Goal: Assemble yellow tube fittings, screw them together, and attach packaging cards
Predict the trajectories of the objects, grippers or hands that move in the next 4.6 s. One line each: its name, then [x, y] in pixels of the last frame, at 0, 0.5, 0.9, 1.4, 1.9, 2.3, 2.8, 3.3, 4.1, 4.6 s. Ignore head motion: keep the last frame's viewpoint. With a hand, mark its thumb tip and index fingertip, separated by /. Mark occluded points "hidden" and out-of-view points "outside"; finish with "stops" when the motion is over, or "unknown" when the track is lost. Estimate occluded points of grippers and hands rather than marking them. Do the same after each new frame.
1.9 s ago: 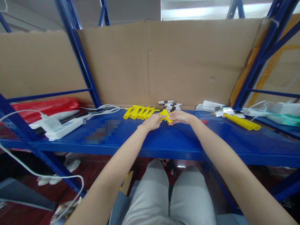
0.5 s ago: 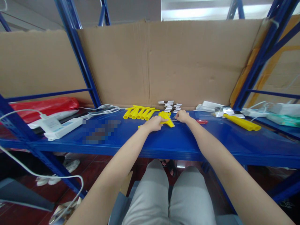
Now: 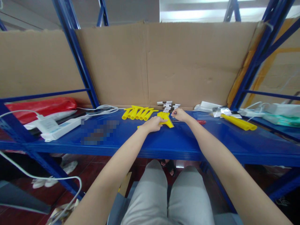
yellow T-shaped plastic tube handle: [158, 123] [159, 123] [158, 123] [158, 123] [158, 123] [158, 123] [157, 124] [155, 124] [153, 119] [154, 112]
left hand: [161, 125]/[167, 121] [161, 125]/[168, 121] [161, 125]/[167, 120] [161, 125]/[167, 120] [161, 125]/[167, 119] [161, 124]/[167, 119] [160, 123]/[165, 116] [159, 123]/[164, 115] [158, 115]/[162, 107] [157, 105]/[156, 103]
right hand: [172, 115]/[170, 116] [169, 116]/[167, 117] [171, 116]/[166, 118] [171, 116]/[164, 117] [170, 114]/[164, 115] [166, 119]/[166, 118] [165, 119]/[166, 118] [162, 119]/[166, 118] [166, 108]/[165, 110] [179, 109]/[177, 108]

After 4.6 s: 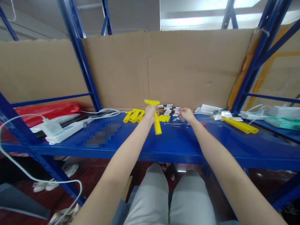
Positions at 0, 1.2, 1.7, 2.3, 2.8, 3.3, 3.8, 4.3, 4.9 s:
yellow T-shaped plastic tube handle: [155, 116] [160, 129] stops
left hand: [157, 108]/[157, 106] [165, 122]/[165, 119] [165, 120]/[165, 119] [165, 122]/[166, 120] [167, 121]/[166, 120] [167, 122]/[167, 120] [167, 121]/[167, 120] [167, 120]/[167, 119] [167, 117]/[167, 116]
right hand: [180, 112]/[177, 111] [182, 120]/[179, 120] [181, 121]/[180, 121] [175, 117]/[177, 119] [168, 119]/[170, 122] [169, 119]/[171, 121] [168, 118]/[170, 120] [168, 117]/[168, 117] [168, 112]/[168, 113]

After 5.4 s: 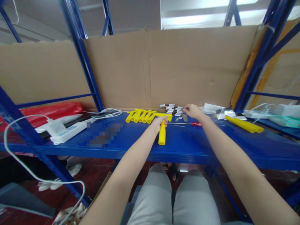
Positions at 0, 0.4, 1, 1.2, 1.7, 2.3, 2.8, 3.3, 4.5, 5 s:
yellow T-shaped plastic tube handle: [163, 129] [162, 128] [162, 128] [162, 129] [162, 129] [163, 129] [162, 129] [163, 129] [153, 119] [147, 114]
red-handled screwdriver: [192, 124] [192, 124] [192, 124] [193, 124] [194, 119] [193, 119] [192, 119] [192, 119] [188, 113] [184, 110]
left hand: [168, 117]/[168, 116] [167, 116]/[167, 116] [166, 117]/[165, 116] [165, 118]/[165, 117] [165, 120]/[165, 118] [166, 120]/[165, 118] [167, 119]/[166, 118] [167, 119]/[166, 117] [158, 109]/[159, 111] [154, 104]/[154, 100]
right hand: [184, 110]/[183, 111] [194, 116]/[193, 117] [190, 125]/[192, 125] [192, 124]/[193, 125] [193, 119]/[194, 120] [191, 119]/[192, 120] [191, 120]/[192, 121] [191, 120]/[192, 120] [186, 113]/[187, 113] [183, 112]/[185, 111]

